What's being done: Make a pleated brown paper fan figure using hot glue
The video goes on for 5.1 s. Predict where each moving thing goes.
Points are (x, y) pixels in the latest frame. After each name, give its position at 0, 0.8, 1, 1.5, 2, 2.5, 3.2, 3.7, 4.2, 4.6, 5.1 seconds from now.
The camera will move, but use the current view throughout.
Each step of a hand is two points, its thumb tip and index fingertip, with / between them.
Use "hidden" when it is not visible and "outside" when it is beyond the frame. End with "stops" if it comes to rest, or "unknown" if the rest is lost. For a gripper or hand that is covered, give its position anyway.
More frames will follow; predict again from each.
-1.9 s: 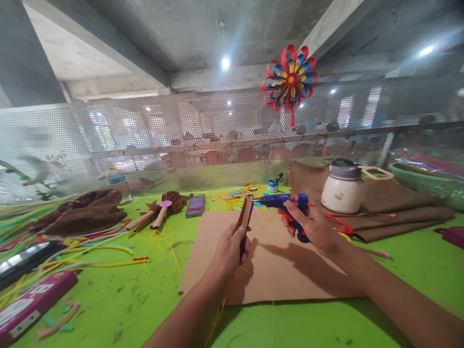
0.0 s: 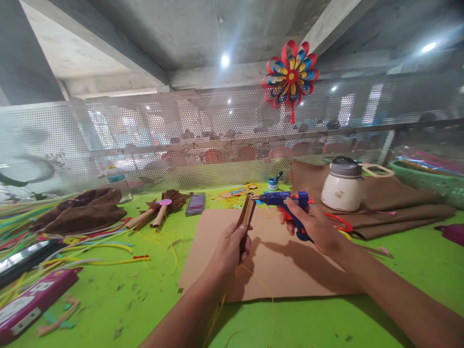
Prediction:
blue hot glue gun: (289, 203) (285, 207) (282, 209) (279, 214) (284, 209) (280, 217) (281, 214) (280, 217) (280, 215) (283, 210) (283, 209)
thin yellow string: (221, 303) (221, 301) (221, 300) (222, 297) (223, 296) (223, 296) (225, 295) (226, 294) stops
left hand: (247, 224)/(252, 231) (243, 224)/(250, 230) (242, 224)/(248, 228) (239, 224)/(247, 228) (238, 224)/(246, 225) (239, 227)/(245, 226) (240, 229)/(245, 228) stops
right hand: (288, 202)/(285, 215) (283, 208)/(279, 221) (283, 210)/(278, 223) (277, 215)/(279, 232) (282, 209)/(283, 225) (277, 219)/(277, 233) (278, 218)/(285, 234) (277, 221)/(287, 236) (277, 216)/(281, 234) (281, 211)/(284, 228) (282, 211)/(282, 227)

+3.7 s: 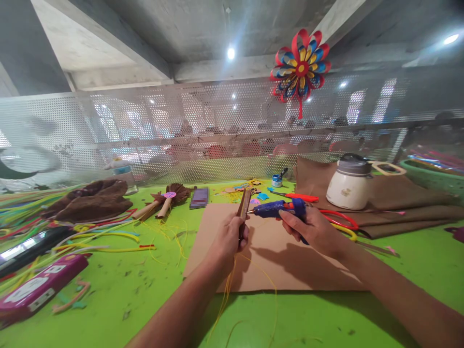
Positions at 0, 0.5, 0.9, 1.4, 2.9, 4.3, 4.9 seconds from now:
blue hot glue gun: (286, 211) (286, 209) (289, 204) (288, 204) (293, 200) (282, 210) (257, 217)
right hand: (283, 215)/(292, 231) (283, 210)/(286, 228) (287, 205)/(288, 223) (287, 205)/(287, 222) (291, 200)/(286, 214) (277, 216)/(279, 216) (260, 208)/(259, 210)

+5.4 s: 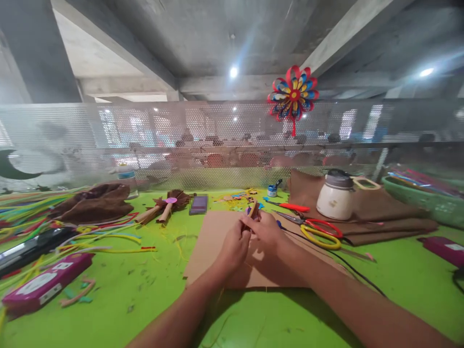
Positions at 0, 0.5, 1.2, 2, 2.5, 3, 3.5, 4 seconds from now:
pleated brown paper strip: (252, 213) (255, 216) (256, 220) (257, 222) (256, 219) (253, 225) stops
thin yellow string: (223, 290) (222, 295) (221, 293) (222, 292) (223, 293) (223, 292) (267, 302) (266, 304)
right hand: (241, 215)/(246, 221) (253, 210)/(255, 223) (260, 204)/(265, 220) (262, 207)/(266, 218) (262, 205)/(259, 218) (254, 216)/(259, 227) (261, 206)/(262, 223) (259, 210)/(265, 225)

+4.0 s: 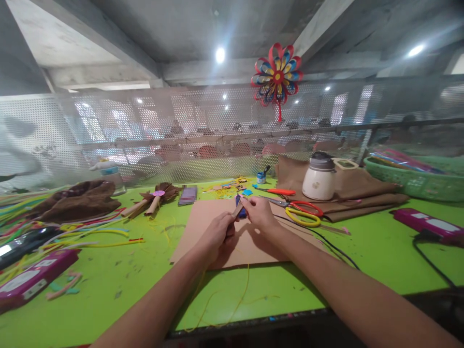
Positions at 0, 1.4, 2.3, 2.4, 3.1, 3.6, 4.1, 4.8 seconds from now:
pleated brown paper strip: (237, 210) (237, 230) (208, 205) (207, 204) (210, 205) (212, 209) (211, 208) (207, 209)
thin yellow string: (246, 280) (247, 283) (208, 274) (211, 272) (218, 268) (221, 269) (224, 266) (223, 272)
left hand: (235, 218)/(236, 223) (241, 215)/(244, 218) (207, 199)/(209, 198) (204, 197)/(207, 196) (206, 197)/(209, 196) (209, 201)/(212, 200) (208, 200)/(213, 201) (205, 200)/(208, 200)
right hand: (241, 197)/(247, 211) (238, 204)/(240, 209) (222, 226)/(222, 231) (215, 236)/(215, 234) (228, 239)/(224, 242) (239, 232)/(233, 237) (246, 227)/(237, 228) (246, 205)/(241, 206)

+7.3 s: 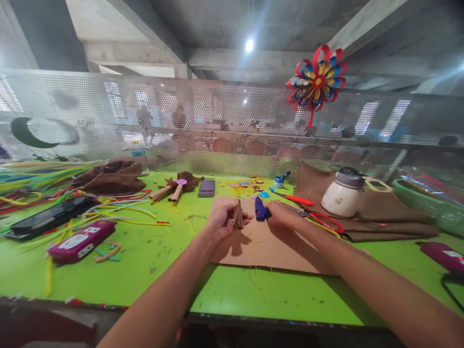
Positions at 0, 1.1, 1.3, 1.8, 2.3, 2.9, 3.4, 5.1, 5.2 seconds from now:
blue hot glue gun: (262, 209) (275, 214) (273, 216) (273, 210) (273, 214) (273, 210) (276, 209) (278, 213) (278, 214)
right hand: (272, 220)/(267, 217) (281, 222)/(275, 234) (280, 225)/(273, 236) (279, 219)/(273, 230) (279, 223)/(274, 235) (279, 219)/(275, 229) (281, 217)/(277, 228) (283, 221)/(280, 233) (282, 223)/(280, 235)

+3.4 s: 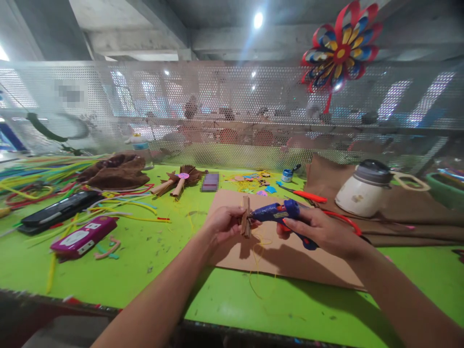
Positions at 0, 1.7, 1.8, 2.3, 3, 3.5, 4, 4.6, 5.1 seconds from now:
right hand: (287, 222)/(282, 232) (288, 227)/(285, 239) (288, 229)/(284, 241) (287, 225)/(286, 238) (287, 225)/(286, 236) (288, 223)/(288, 236) (290, 225)/(292, 241) (291, 221)/(293, 238) (291, 221)/(296, 239)

